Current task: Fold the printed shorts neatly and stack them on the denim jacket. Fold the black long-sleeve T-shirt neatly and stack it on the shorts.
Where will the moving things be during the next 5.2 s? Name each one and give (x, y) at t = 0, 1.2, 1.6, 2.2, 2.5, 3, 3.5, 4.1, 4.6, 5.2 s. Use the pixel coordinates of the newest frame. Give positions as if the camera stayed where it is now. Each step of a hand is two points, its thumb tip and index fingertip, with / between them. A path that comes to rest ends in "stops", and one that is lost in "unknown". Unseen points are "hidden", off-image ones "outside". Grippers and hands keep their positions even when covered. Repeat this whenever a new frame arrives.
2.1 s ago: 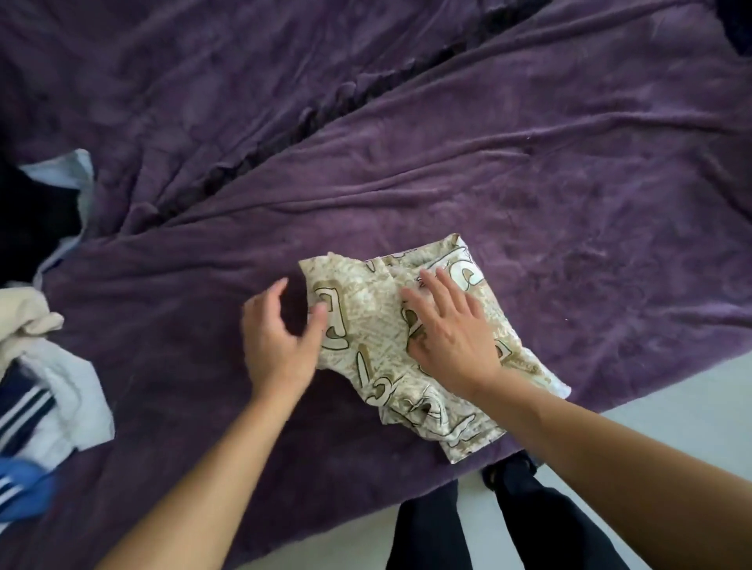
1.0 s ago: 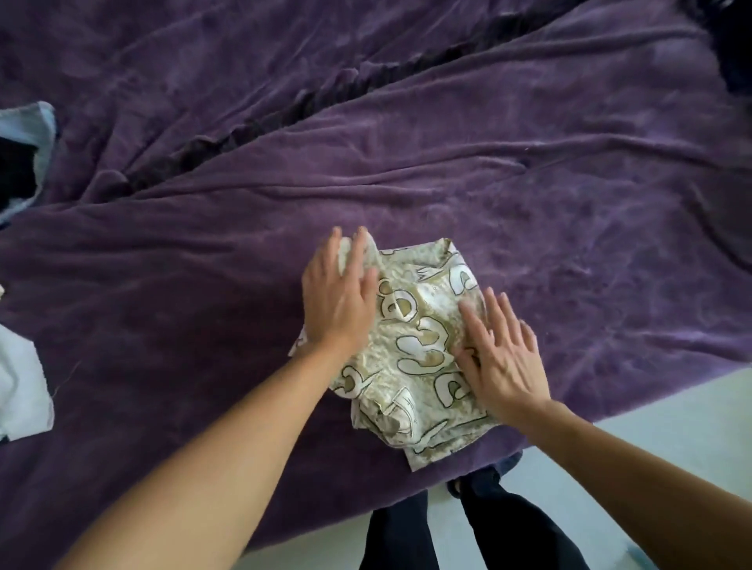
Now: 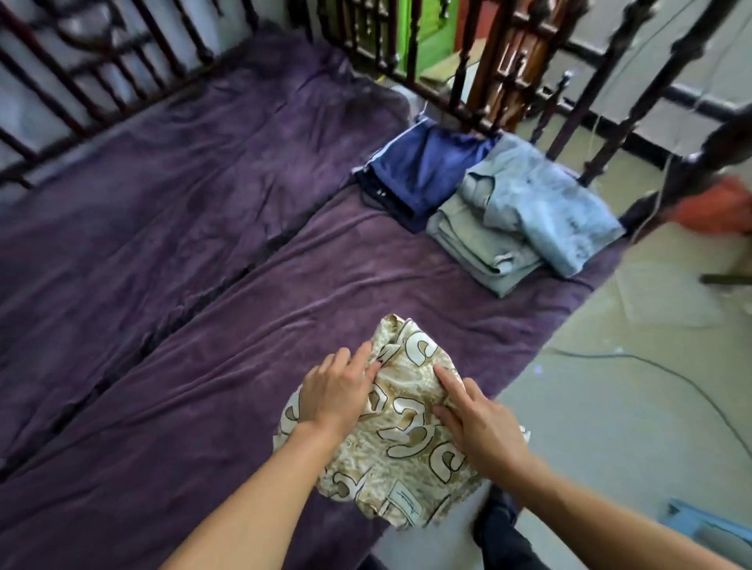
beige printed shorts: (397, 423) (452, 102) (433, 130) (430, 139) stops
left hand: (374, 373)/(365, 352) (431, 59)/(420, 56) (422, 108)/(404, 102) (430, 152)/(424, 156) (438, 252)/(436, 259) (323, 463)/(318, 456) outside outside outside outside
right hand: (433, 404)/(436, 359) (474, 77)/(473, 53) (453, 132)/(448, 119) (481, 162)/(479, 151) (513, 218)/(505, 213) (446, 363)/(446, 353) outside outside outside outside

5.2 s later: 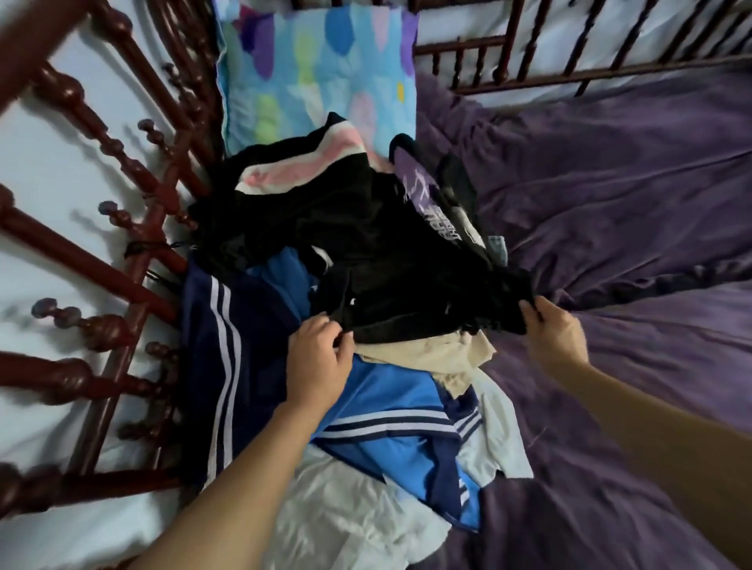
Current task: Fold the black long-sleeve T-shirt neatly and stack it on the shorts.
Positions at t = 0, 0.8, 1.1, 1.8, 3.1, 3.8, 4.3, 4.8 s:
black long-sleeve T-shirt with graphics: (423, 276) (750, 420) outside (684, 428) (688, 368) (693, 377) (689, 370) (652, 360)
left hand: (347, 332)/(338, 349) outside outside outside outside (731, 294)/(724, 278) outside/(750, 447) (744, 467)/(730, 438)
right hand: (524, 304)/(533, 322) outside outside outside outside outside outside outside

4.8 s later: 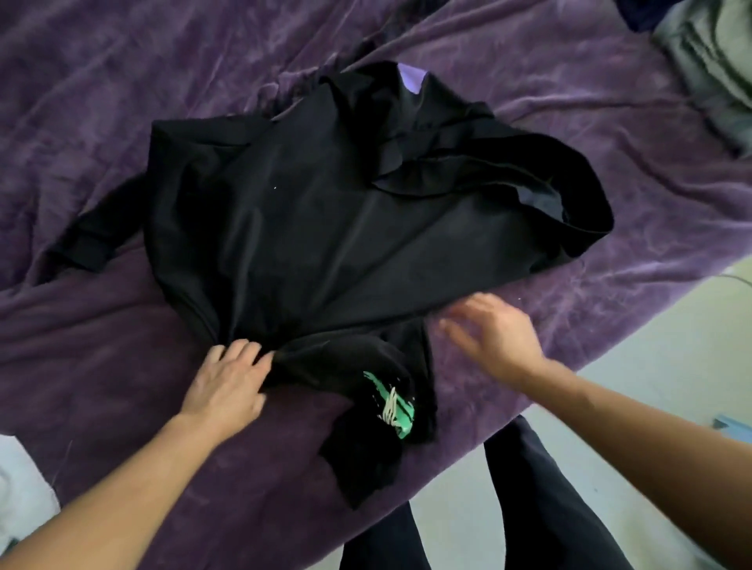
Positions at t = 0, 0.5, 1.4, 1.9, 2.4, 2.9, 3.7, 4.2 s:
black long-sleeve T-shirt with graphics: (341, 223) (391, 209) (474, 161) (419, 153) (414, 186) (381, 209) (349, 229) (378, 207)
left hand: (267, 382)/(275, 343) (395, 264)/(381, 267) outside (451, 199)/(436, 183) (314, 417)/(280, 390) (254, 386)/(254, 378) (271, 403)/(268, 396) (319, 335)/(302, 337)
right hand: (441, 323)/(449, 315) (601, 209)/(603, 203) (607, 184)/(612, 164) (609, 169)/(603, 138) (486, 317)/(456, 302) (435, 277)/(426, 286) (496, 136)/(500, 158) (467, 246)/(485, 227)

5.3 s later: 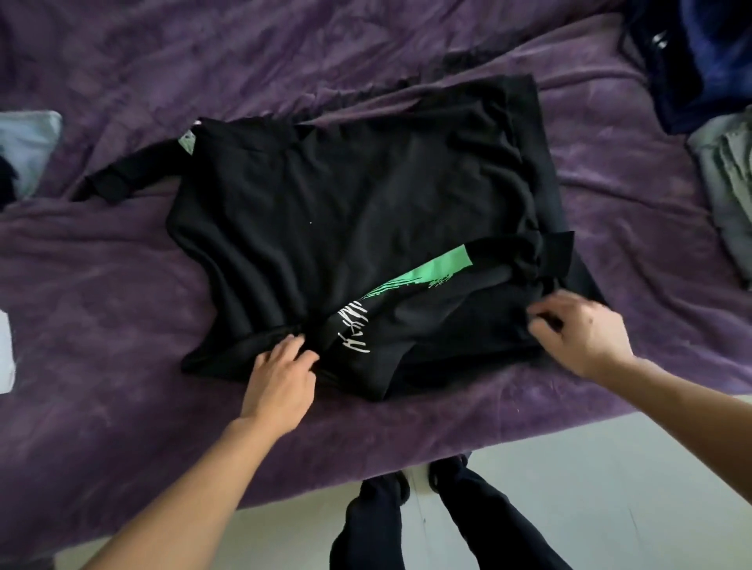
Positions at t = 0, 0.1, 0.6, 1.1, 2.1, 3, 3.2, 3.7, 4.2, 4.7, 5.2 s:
black long-sleeve T-shirt with graphics: (376, 241) (375, 240) (361, 242) (369, 249) (362, 239) (401, 239) (401, 239) (400, 255) (385, 307) (386, 317) (391, 320)
left hand: (309, 365)/(317, 347) (294, 329)/(291, 310) (300, 322)/(300, 315) (199, 172)/(204, 128) (298, 143)/(297, 93) (294, 206)/(294, 195) (294, 174)/(283, 166) (265, 221)/(262, 198) (268, 414)/(278, 381) (378, 359)/(381, 321) (338, 351)/(334, 334)
right hand: (529, 314)/(529, 302) (527, 257)/(551, 233) (561, 313)/(587, 297) (369, 202)/(375, 169) (491, 128)/(480, 146) (509, 98)/(507, 83) (481, 98)/(486, 86) (506, 154)/(504, 134) (566, 355)/(555, 329) (548, 279)/(597, 280) (529, 279)/(552, 252)

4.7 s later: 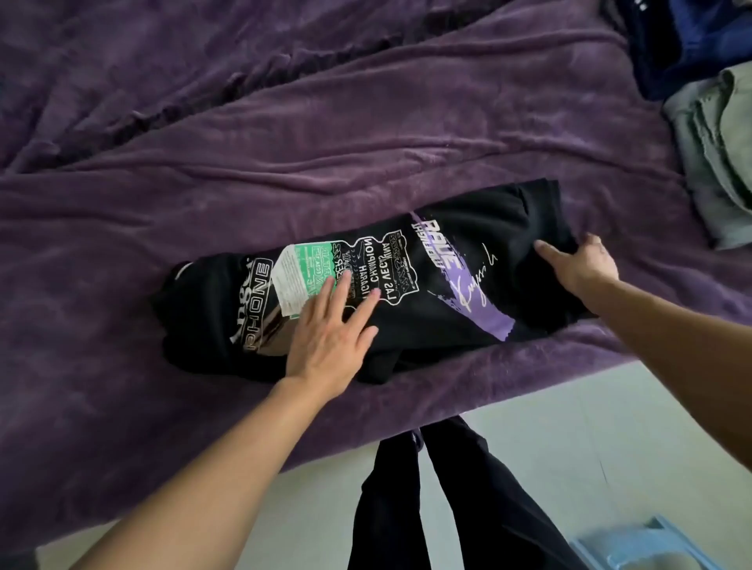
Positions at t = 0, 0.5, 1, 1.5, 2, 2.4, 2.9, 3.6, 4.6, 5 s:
black long-sleeve T-shirt with graphics: (376, 288) (383, 289) (318, 314) (318, 311) (156, 340) (211, 336) (190, 356) (553, 327) outside outside
left hand: (370, 329)/(372, 291) (329, 323)/(324, 307) (289, 320)/(278, 296) (205, 312)/(208, 298) (12, 341)/(19, 331) (210, 307)/(202, 268) (225, 305)/(269, 293) (535, 270)/(548, 253) outside outside
right hand: (533, 245)/(579, 245) (521, 241)/(543, 214) (399, 304)/(402, 269) (358, 288)/(383, 262) (164, 359)/(169, 327) (228, 351)/(262, 312) (215, 371)/(261, 345) (623, 356)/(643, 287) outside outside

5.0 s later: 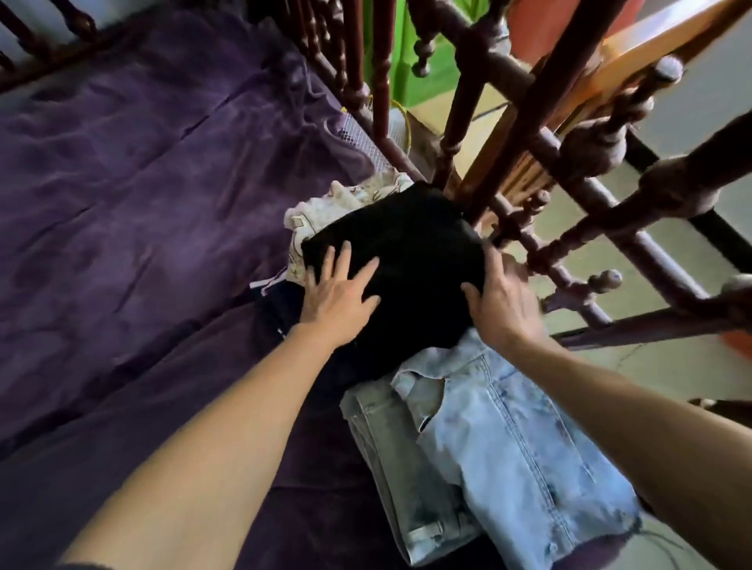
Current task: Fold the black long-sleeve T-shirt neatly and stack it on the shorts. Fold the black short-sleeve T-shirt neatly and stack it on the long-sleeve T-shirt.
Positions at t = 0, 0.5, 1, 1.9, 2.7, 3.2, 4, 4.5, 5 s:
left hand: (377, 296)/(373, 254) (356, 332)/(353, 298) outside unknown
right hand: (470, 285)/(488, 246) (436, 305)/(448, 268) outside unknown

